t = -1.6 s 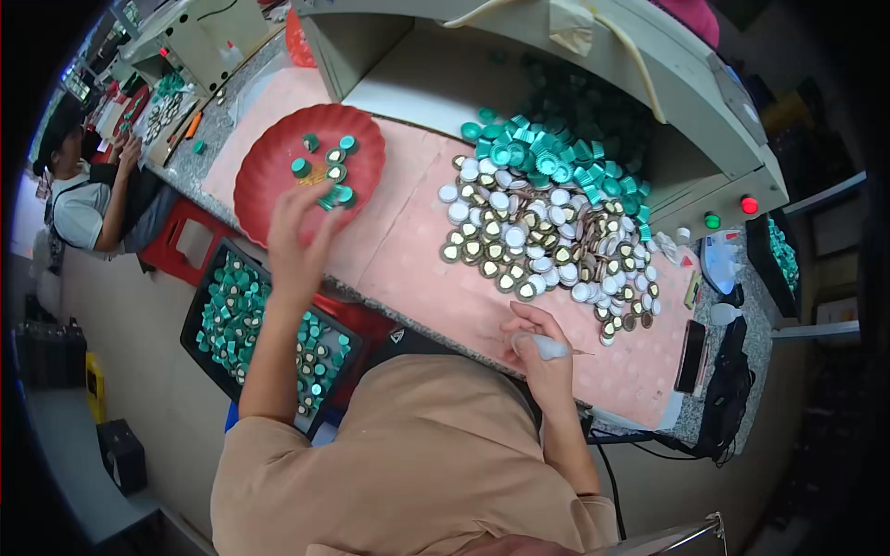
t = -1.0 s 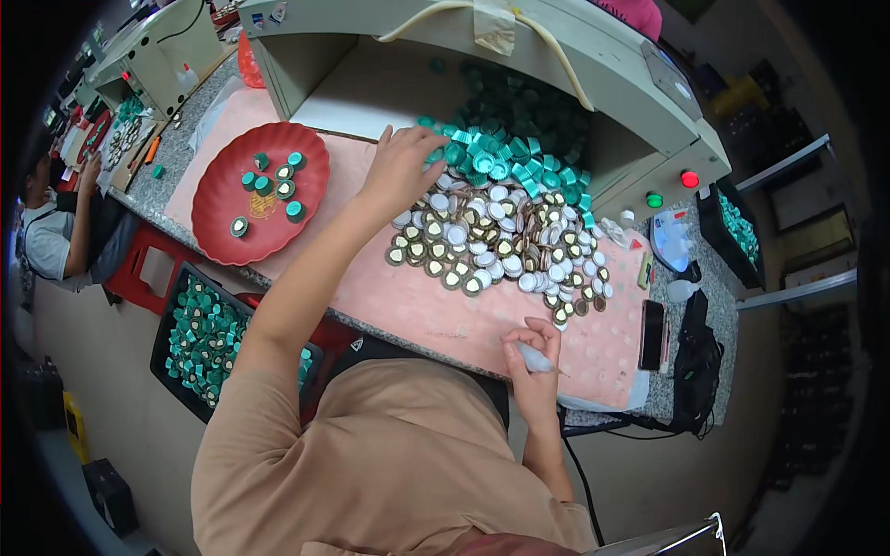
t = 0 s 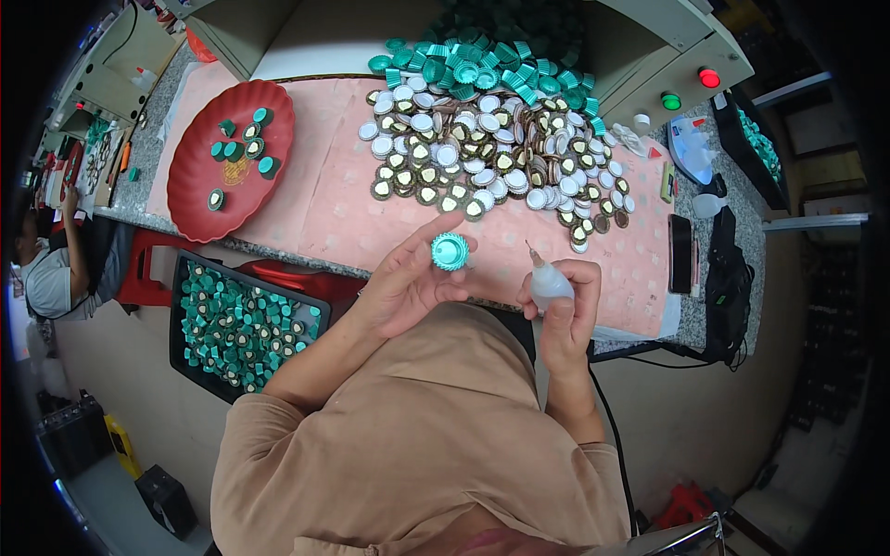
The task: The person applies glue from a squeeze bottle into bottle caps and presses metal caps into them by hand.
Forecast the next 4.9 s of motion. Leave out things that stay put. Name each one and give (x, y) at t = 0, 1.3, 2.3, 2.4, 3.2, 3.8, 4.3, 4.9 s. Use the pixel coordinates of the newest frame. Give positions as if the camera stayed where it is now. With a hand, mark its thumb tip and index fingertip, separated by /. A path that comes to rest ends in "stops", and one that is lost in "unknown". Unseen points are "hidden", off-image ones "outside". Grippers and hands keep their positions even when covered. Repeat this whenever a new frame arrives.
translucent glue squeeze bottle: (548, 282) (507, 287) (501, 286) (500, 286) (549, 266) (591, 263) (581, 270) (562, 274)
green fluted cap: (449, 250) (450, 260) (448, 259) (447, 260) (428, 253) (424, 253) (432, 252) (457, 267)
round gold metal cap: hidden (574, 231) (574, 231) (574, 231) (574, 231) (558, 238) (550, 241) (546, 256)
left hand: (420, 246)/(457, 216) (423, 251)/(456, 233) (424, 249)/(456, 230) (423, 249)/(455, 230) (405, 243)/(432, 224) (404, 241)/(429, 225) (411, 241)/(437, 224) (436, 265)/(459, 240)
right hand: (555, 303)/(539, 278) (476, 299)/(513, 269) (474, 295)/(502, 273) (474, 295)/(502, 273) (538, 275)/(560, 264) (571, 255)/(582, 239) (560, 262)/(568, 243) (554, 276)/(552, 246)

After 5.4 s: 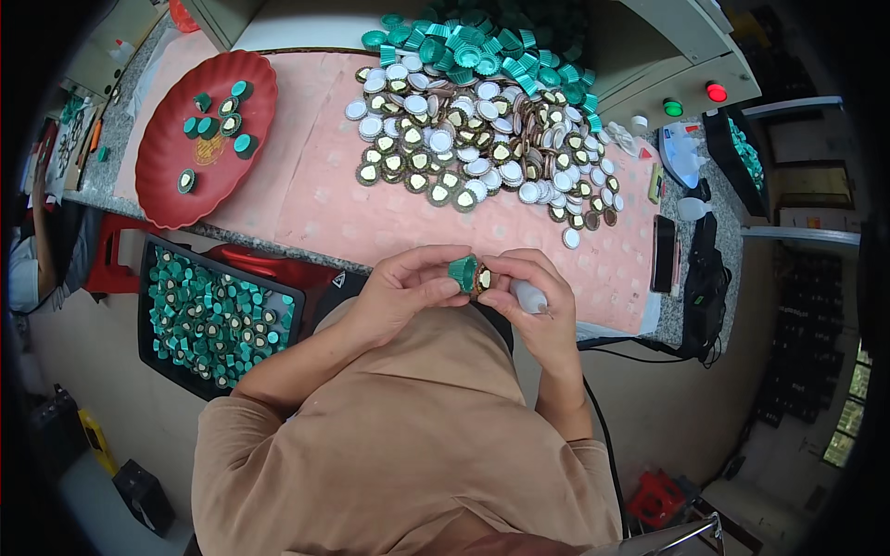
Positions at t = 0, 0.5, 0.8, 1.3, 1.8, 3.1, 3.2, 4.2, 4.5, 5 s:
translucent glue squeeze bottle: (528, 296) (526, 299) (524, 301) (512, 306) (509, 287) (533, 274) (531, 272) (508, 293) stops
green fluted cap: (462, 272) (465, 278) (465, 279) (461, 273) (462, 270) (212, 103) stops
round gold metal cap: (484, 278) (480, 281) (479, 281) (473, 278) (463, 277) hidden hidden hidden hidden hidden
green fluted cap: hidden hidden hidden hidden hidden (425, 86) (426, 117) (437, 259) (439, 260) (443, 252)
left hand: (450, 282)/(465, 251) (453, 287)/(467, 255) (454, 288)/(469, 258) (450, 286)/(467, 256) (445, 279)/(459, 252) (410, 75)/(421, 63) (413, 97)/(424, 89) (410, 232)/(450, 231) (413, 236)/(452, 233) (415, 241)/(443, 223)
right hand: (484, 296)/(490, 263) (480, 298)/(488, 263) (478, 299)/(487, 264) (477, 294)/(480, 263) (467, 284)/(470, 258) (501, 276)/(521, 260) (497, 277)/(518, 258) (475, 304)/(513, 272) (471, 301)/(510, 272) (469, 299)/(515, 274)

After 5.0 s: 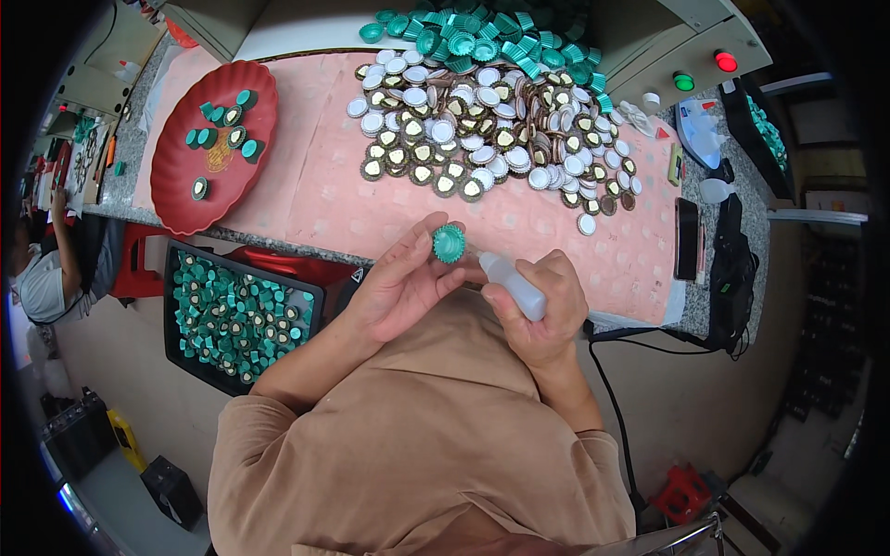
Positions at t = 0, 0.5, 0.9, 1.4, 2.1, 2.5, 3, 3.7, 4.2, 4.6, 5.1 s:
translucent glue squeeze bottle: (512, 284) (507, 271) (502, 274) (561, 258) (618, 260) (594, 260) (561, 285) (537, 295) (535, 294) (518, 303) (515, 267)
green fluted cap: (448, 243) (443, 247) (442, 248) (422, 247) (430, 245) (447, 248) (469, 262) (481, 271) (480, 271) (472, 267) (467, 253)
round gold metal cap: (587, 224) (587, 224) (587, 224) (587, 224) (583, 237) (580, 235) (518, 259) (486, 269) (485, 270) (476, 270) (459, 260)
left hand: (418, 233)/(448, 214) (414, 226)/(453, 214) (411, 228)/(450, 216) (398, 225)/(434, 212) (410, 222)/(445, 215) (421, 233)/(457, 217) (449, 266)/(466, 235) (460, 279)/(475, 247) (462, 279)/(475, 248) (458, 277)/(472, 243) (448, 266)/(456, 237)
right hand: (473, 290)/(518, 262) (482, 279)/(509, 256) (477, 280)/(503, 260) (549, 269)/(569, 251) (600, 242)/(609, 235) (577, 251)/(587, 227) (521, 280)/(523, 240) (492, 289)/(493, 250) (490, 288)/(493, 251) (480, 289)/(484, 255) (466, 268)/(470, 246)

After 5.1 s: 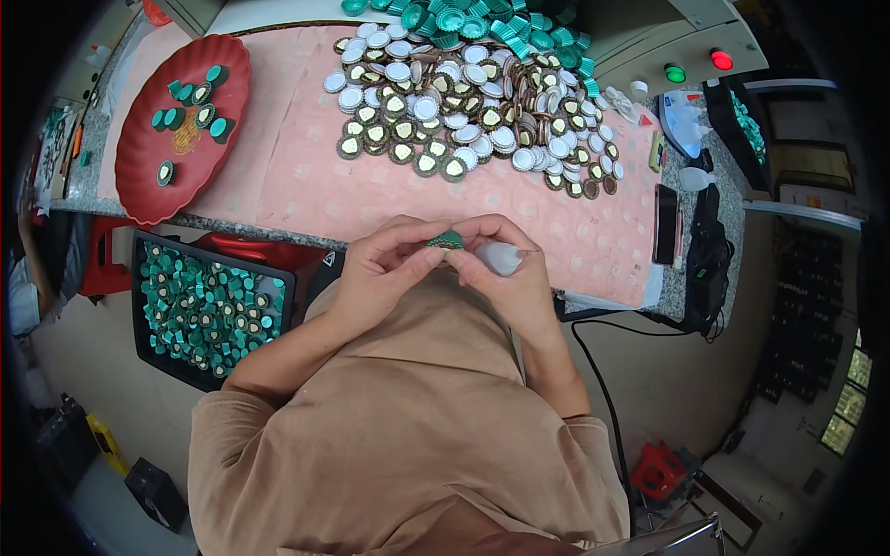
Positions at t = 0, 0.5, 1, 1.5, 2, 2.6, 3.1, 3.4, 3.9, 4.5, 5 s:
translucent glue squeeze bottle: (502, 257) (539, 248) (531, 271) (515, 282) (521, 280) (527, 279) (533, 272) (533, 263) (536, 260) (343, 282) (301, 278)
green fluted cap: (446, 240) (248, 130) (175, 120) stops
wire-frame eyeglasses: hidden hidden hidden hidden hidden (589, 552) (366, 198) (221, 166) (120, 186) (152, 177) (171, 190)
left hand: (434, 255)/(442, 225) (246, 164)/(230, 128) unknown
right hand: (453, 257)/(456, 234) (492, 236)/(486, 211) (496, 259)/(496, 231) (482, 274)/(486, 243) unknown

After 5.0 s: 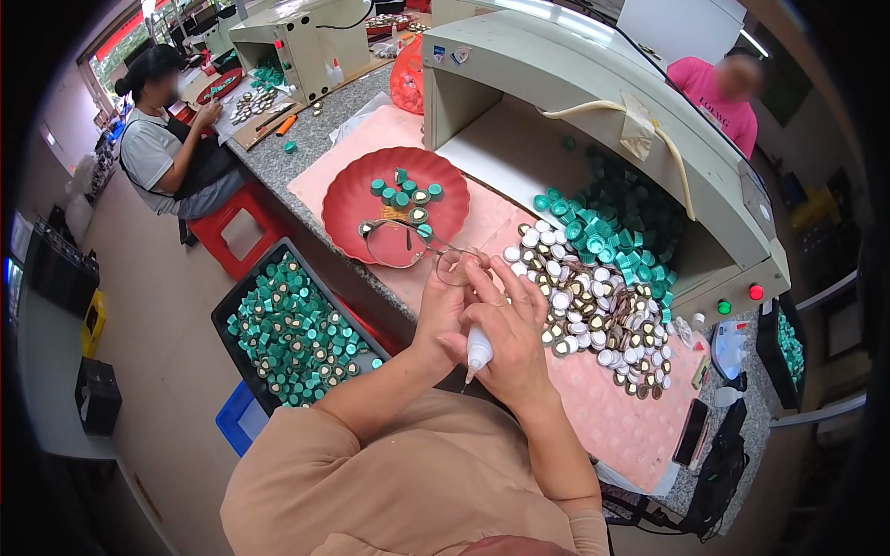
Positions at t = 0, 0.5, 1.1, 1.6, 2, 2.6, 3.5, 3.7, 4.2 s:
translucent glue squeeze bottle: (477, 349) (481, 350) (479, 349) (478, 351) (475, 358) (602, 355) (603, 395) (622, 398) (680, 434)
wire-frame eyeglasses: (424, 250) (435, 254) (436, 256) (437, 258) (434, 257) (507, 287) (565, 331) (578, 344) (590, 386)
left hand: (466, 255)/(466, 257) (477, 265)/(474, 265) (480, 275)/(473, 268) (479, 285)/(474, 276) (470, 274)/(474, 278) (464, 247)/(465, 237) (546, 304)/(551, 295) (551, 323)/(559, 314) (582, 334)/(582, 321)
right hand: (445, 335)/(472, 317) (452, 335)/(479, 318) (451, 336)/(478, 320) (452, 338)/(478, 326) (449, 344)/(472, 329) (571, 329)/(573, 313) (574, 373)/(584, 366) (597, 368)/(610, 360) (667, 427)/(671, 422)

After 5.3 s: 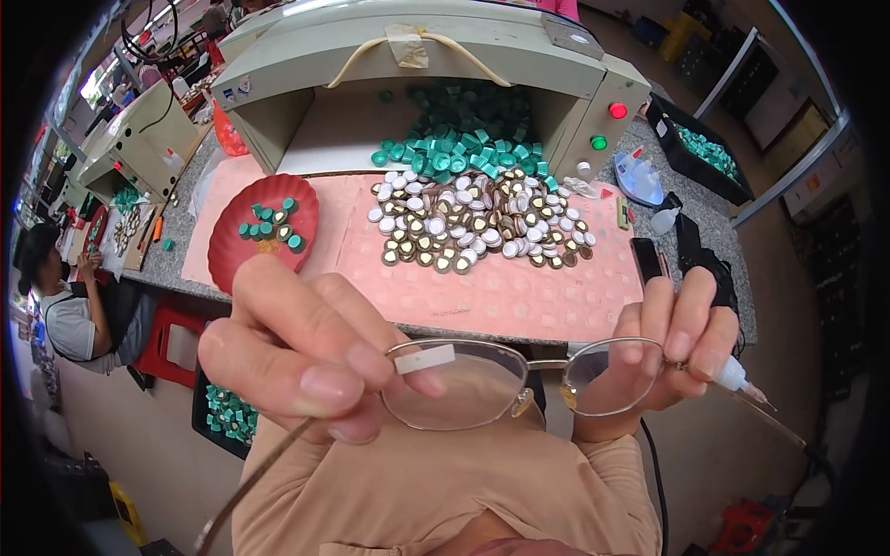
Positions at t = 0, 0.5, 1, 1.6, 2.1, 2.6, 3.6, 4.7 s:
translucent glue squeeze bottle: (729, 374) hidden hidden (545, 292) (492, 295) (512, 280) (478, 285) (476, 287)
wire-frame eyeglasses: (548, 366) (527, 479) hidden hidden hidden hidden hidden hidden
green fluted cap: hidden hidden hidden hidden (455, 272) (437, 283) stops
left hand: (332, 428)/(327, 385) outside/(276, 532) (256, 531)/(224, 544) (444, 171)/(443, 148) (458, 290)/(461, 258) (418, 281)/(441, 264) stops
right hand: (687, 405)/(693, 373) (699, 494)/(717, 474) (714, 449)/(726, 447) (525, 292)/(537, 281) (471, 295)/(486, 274) (522, 283)/(519, 277) (461, 296)/(482, 274) (459, 297)/(476, 274)

